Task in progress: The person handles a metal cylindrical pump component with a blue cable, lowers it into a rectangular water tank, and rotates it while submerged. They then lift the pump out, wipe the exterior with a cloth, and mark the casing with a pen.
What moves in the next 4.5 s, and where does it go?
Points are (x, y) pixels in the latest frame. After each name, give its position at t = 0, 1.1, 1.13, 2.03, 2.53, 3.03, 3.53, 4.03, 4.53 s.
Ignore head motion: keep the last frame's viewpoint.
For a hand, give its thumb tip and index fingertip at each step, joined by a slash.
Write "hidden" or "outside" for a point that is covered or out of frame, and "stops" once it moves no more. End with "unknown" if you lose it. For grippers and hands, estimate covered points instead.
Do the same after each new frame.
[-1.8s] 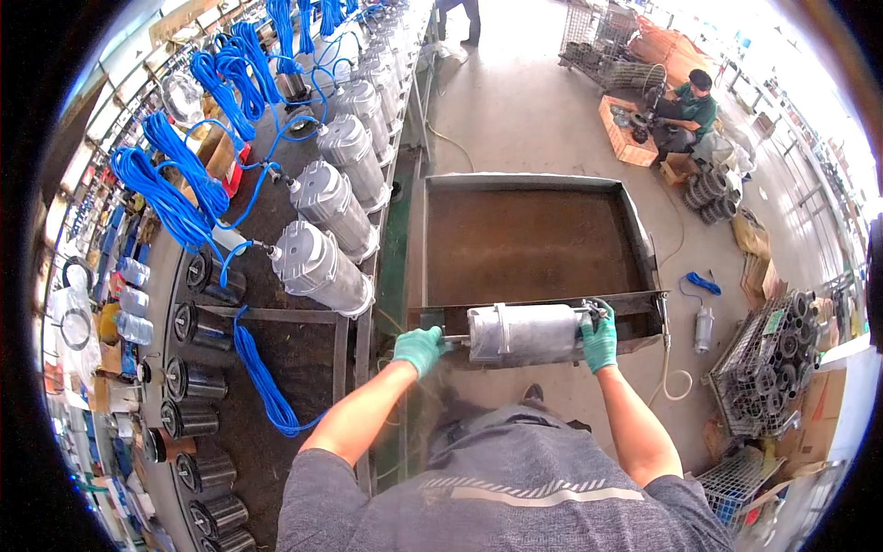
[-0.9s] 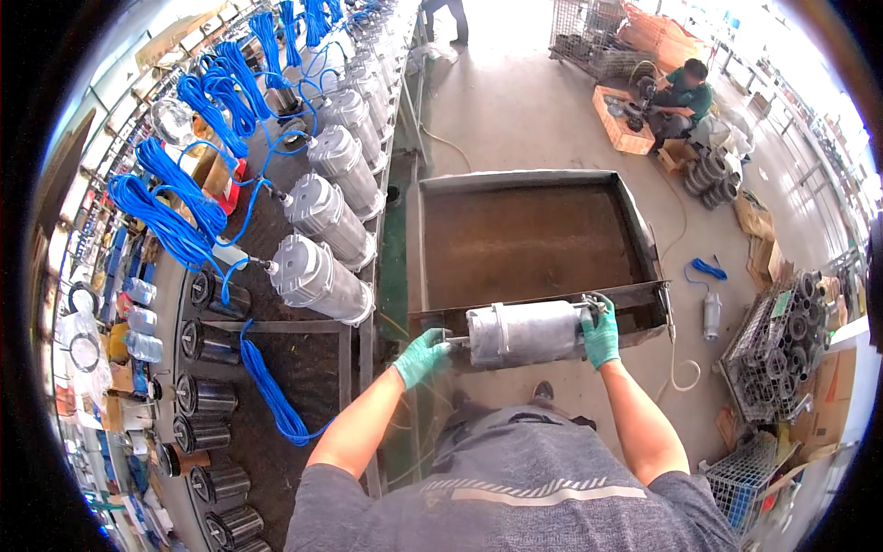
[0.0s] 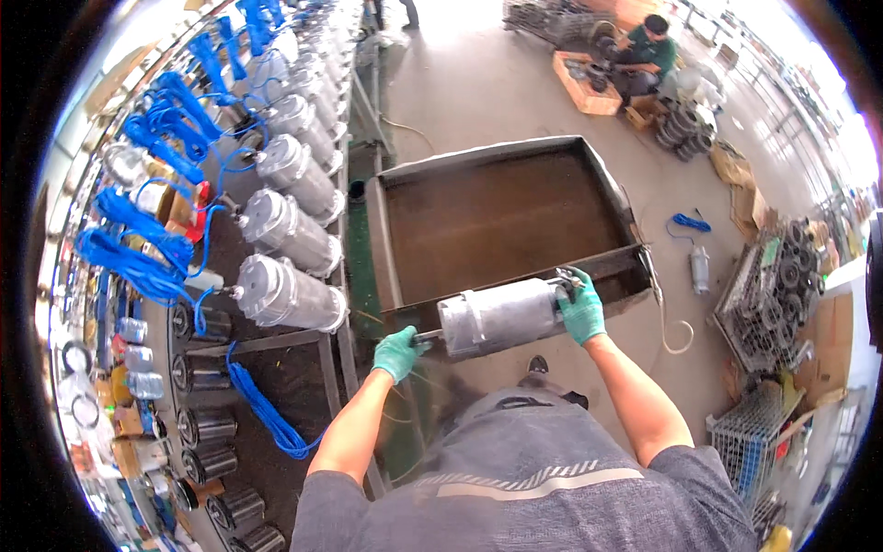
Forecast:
pneumatic ratchet wrench with hose: (653, 276) (618, 276) (609, 280) (410, 373) (407, 371) (406, 371) (406, 369) (404, 362) (637, 298)
left hand: (428, 345)/(412, 341) (448, 342)/(429, 320) (460, 341)/(437, 316) (384, 333)/(394, 340) (400, 331)/(405, 340) (403, 331)/(408, 340) (402, 331)/(407, 339) (378, 327)/(390, 332) (617, 253)/(629, 252)
right hand: (560, 288)/(567, 270) (611, 301)/(610, 302) (602, 311)/(600, 308) (559, 304)/(563, 268) (564, 292)/(558, 282) (565, 293)/(557, 282) (564, 292)/(556, 280) (558, 298)/(563, 267) (639, 329)/(638, 308)

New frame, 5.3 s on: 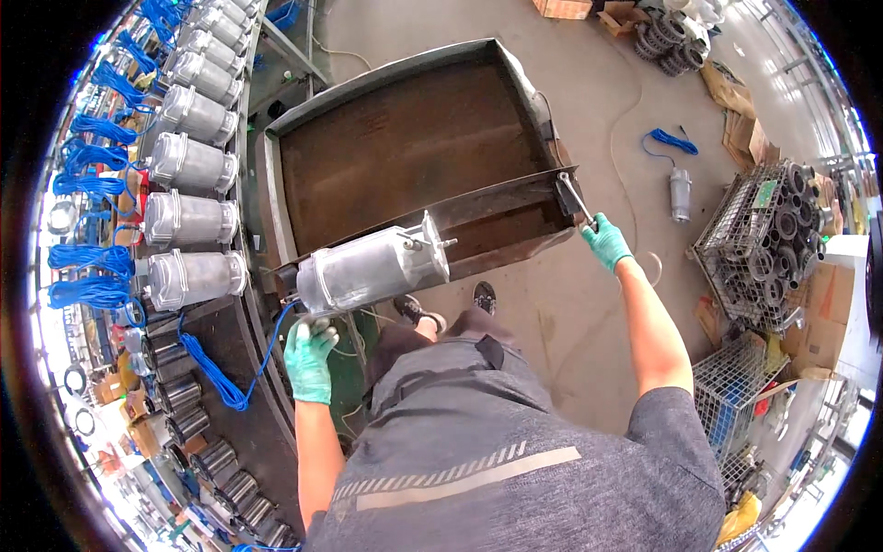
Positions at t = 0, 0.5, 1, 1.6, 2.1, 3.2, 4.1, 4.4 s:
silver cylindrical pump: (370, 268) (370, 268) (365, 269) (377, 169) (400, 174) (394, 181) stops
coiled blue power cable: (221, 379) (221, 379) (220, 379) (225, 339) (247, 327) (247, 335) stops
left hand: (302, 326)/(312, 318) (279, 336)/(262, 324) (264, 364)/(261, 369) (284, 256)/(284, 259) (318, 223)/(318, 225) (320, 230)/(317, 240) stops
right hand: (583, 228)/(591, 226) (503, 227)/(508, 203) (422, 240)/(415, 244) (438, 113)/(432, 120) (433, 142)/(433, 144) (456, 161)/(461, 154) (498, 142)/(505, 138) (527, 135)/(537, 142)

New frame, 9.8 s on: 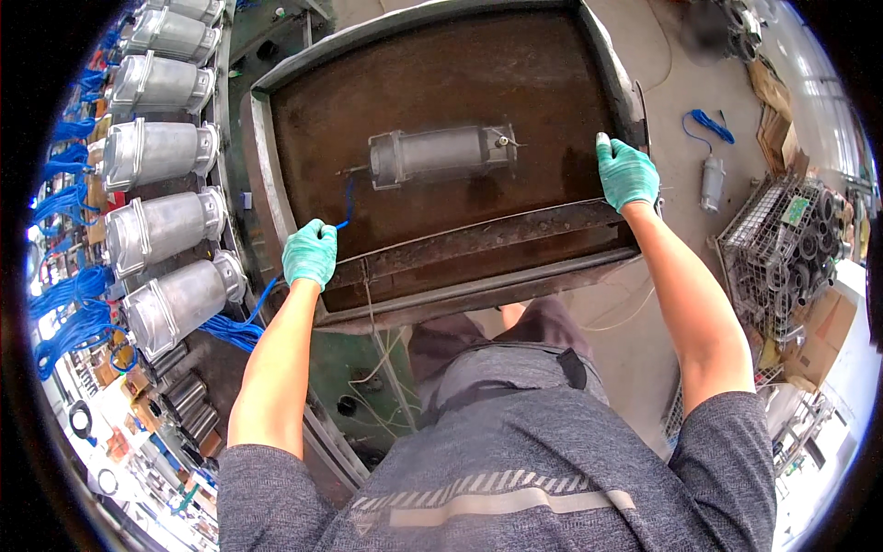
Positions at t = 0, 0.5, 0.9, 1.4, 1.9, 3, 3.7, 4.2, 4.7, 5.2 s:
silver cylindrical pump: (439, 153) (438, 153) (438, 152) (437, 152) (437, 153) (438, 154) (433, 156) (418, 158) (424, 158) (425, 156)

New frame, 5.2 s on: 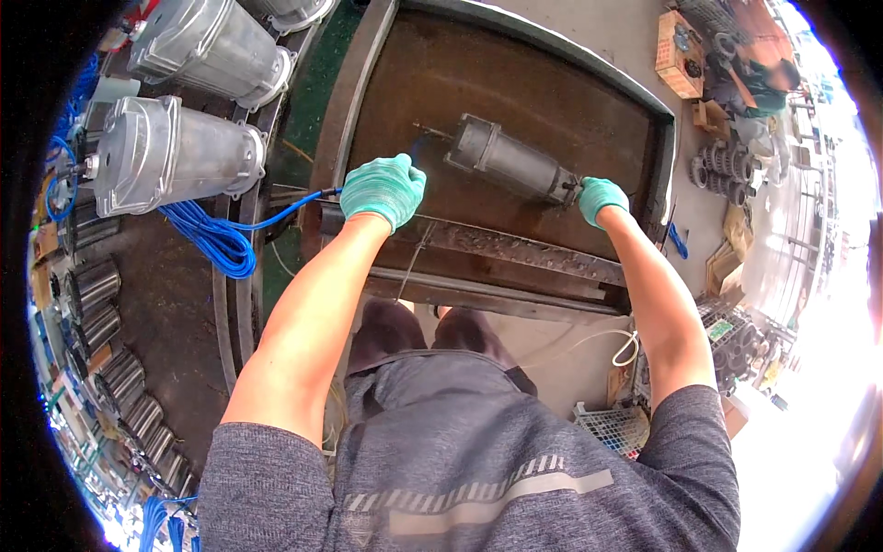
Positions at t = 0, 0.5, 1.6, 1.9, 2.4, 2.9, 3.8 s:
silver cylindrical pump: (510, 161) (512, 162) (511, 162) (514, 161) (531, 172) (572, 192) (595, 324)
coiled blue power cable: (217, 240) (216, 239) (216, 240) (216, 239) (211, 235) (209, 231) (179, 249)
left hand: (411, 168)/(400, 175) (410, 168)/(399, 175) (410, 168)/(400, 175) (412, 166)/(402, 171) (413, 162)/(404, 163) (429, 161)/(410, 161) (287, 212)/(283, 217)
right hand: (583, 194)/(585, 193) (586, 195)/(584, 192) (582, 191)/(584, 191) (580, 183)/(586, 185) (596, 163)/(610, 175) (634, 169)/(641, 178) (739, 295)/(729, 303)

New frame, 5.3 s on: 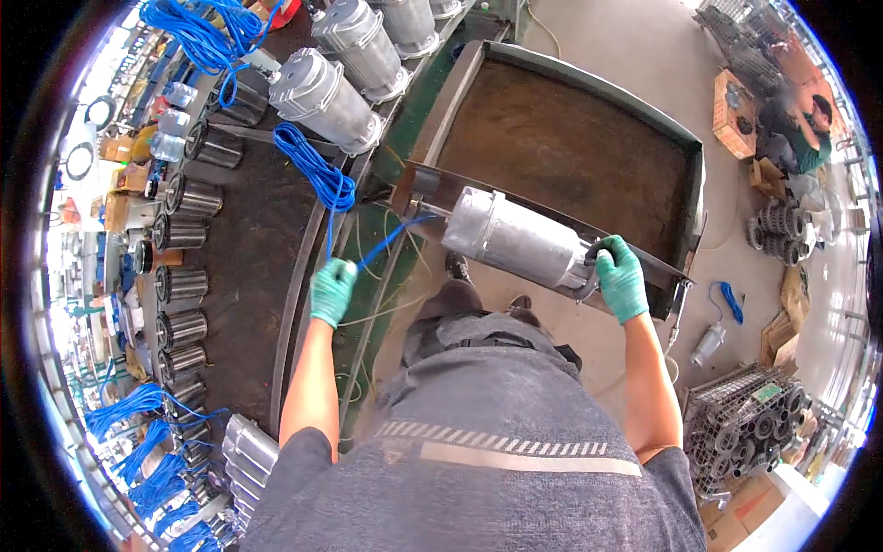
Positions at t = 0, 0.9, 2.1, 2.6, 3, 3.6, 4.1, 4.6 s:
left hand: (351, 263)/(350, 265) (409, 220)/(401, 216) (440, 198)/(429, 202) (429, 218)/(438, 200) (441, 203)/(444, 204) (433, 220)/(434, 207) (436, 214)/(440, 202) (432, 203)/(435, 213)

